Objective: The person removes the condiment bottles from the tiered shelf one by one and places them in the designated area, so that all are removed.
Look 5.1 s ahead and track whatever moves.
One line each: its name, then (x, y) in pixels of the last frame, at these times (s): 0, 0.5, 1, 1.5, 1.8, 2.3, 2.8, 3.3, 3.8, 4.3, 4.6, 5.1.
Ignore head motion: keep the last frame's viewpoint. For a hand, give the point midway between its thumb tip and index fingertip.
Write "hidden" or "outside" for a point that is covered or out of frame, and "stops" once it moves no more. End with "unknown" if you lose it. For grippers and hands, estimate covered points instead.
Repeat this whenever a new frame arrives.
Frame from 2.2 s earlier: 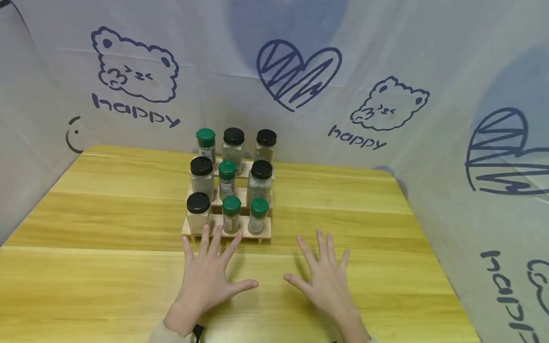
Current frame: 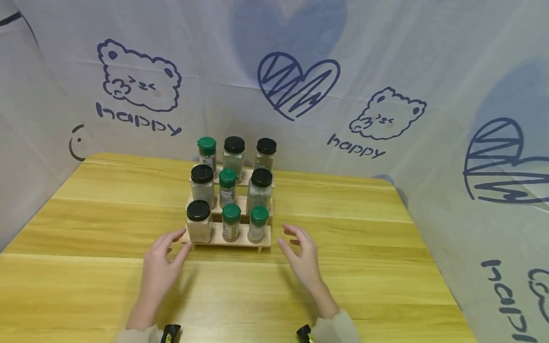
small green-capped spice bottle: (258, 224) (258, 224) (258, 224) (258, 224) (258, 224) (258, 225) (259, 226) (262, 227) (276, 223) (288, 215) (290, 207) (286, 197)
right hand: (278, 229) (275, 227) (270, 222) (265, 218) (262, 217) (260, 218) (260, 220) (262, 219) (276, 213) (289, 205) (290, 198) (287, 188)

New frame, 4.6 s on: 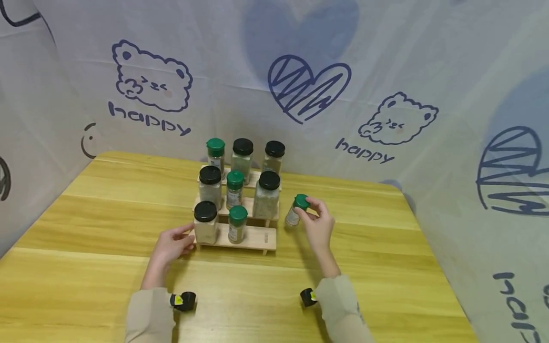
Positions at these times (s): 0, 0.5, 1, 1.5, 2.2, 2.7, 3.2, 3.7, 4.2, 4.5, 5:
small green-capped spice bottle: (297, 211) (293, 200) stops
right hand: (297, 201) (294, 191) (292, 189) (290, 190) (297, 196) (303, 205) (295, 213) (276, 217) (252, 218) (244, 215) (240, 215)

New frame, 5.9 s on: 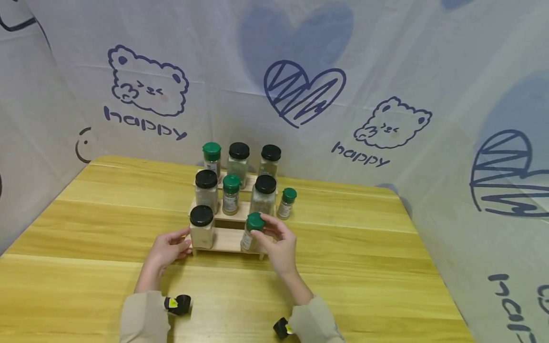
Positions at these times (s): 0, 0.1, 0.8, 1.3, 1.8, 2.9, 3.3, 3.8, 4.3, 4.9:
small green-capped spice bottle: (251, 232) (256, 233) (287, 230) (301, 223) (303, 214) (301, 206) stops
right hand: (256, 220) (260, 221) (291, 220) (306, 214) (306, 203) (303, 196) (303, 197) (310, 205) (305, 214) (288, 220)

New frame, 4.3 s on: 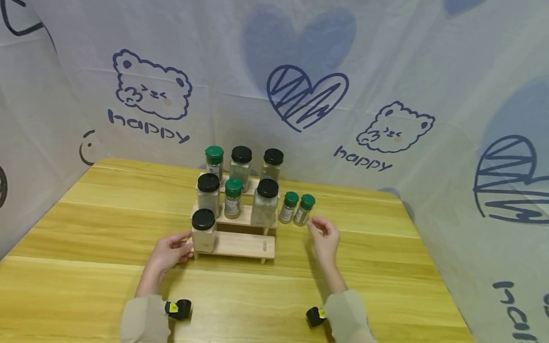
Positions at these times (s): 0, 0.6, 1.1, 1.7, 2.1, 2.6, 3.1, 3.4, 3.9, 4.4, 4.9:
black-capped jar of white powder: (204, 231) (204, 231) (204, 231) (204, 231) (204, 231) (204, 231) (203, 231) (203, 232) (206, 230) (218, 232) (232, 235)
right hand: (307, 218) (290, 224) (269, 225) (238, 221) (223, 219) (208, 219) (202, 221) (203, 220) (206, 219) (218, 220) (233, 223)

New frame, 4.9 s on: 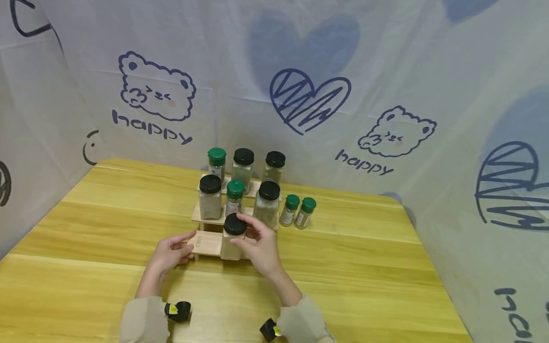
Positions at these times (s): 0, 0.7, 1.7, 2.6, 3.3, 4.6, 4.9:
black-capped jar of white powder: (233, 236) (253, 246) (305, 241) (325, 224) (324, 214) stops
right hand: (234, 224) (255, 233) (308, 231) (326, 213) (323, 204) (321, 205) (326, 203)

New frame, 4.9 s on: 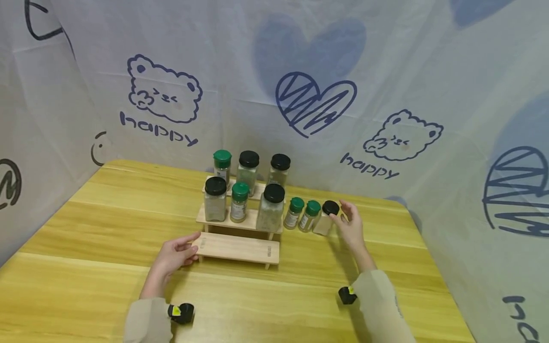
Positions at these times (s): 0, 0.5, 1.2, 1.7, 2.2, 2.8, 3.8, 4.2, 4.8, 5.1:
black-capped jar of grayish seasoning: (271, 208) (271, 208) (271, 208) (271, 208) (271, 208) (270, 206) (274, 209) (284, 211) (303, 215) (303, 221)
right hand: (330, 206) (333, 211) (312, 216) (296, 214) (283, 205) (275, 196) (275, 198) (286, 200) (304, 205) (304, 211)

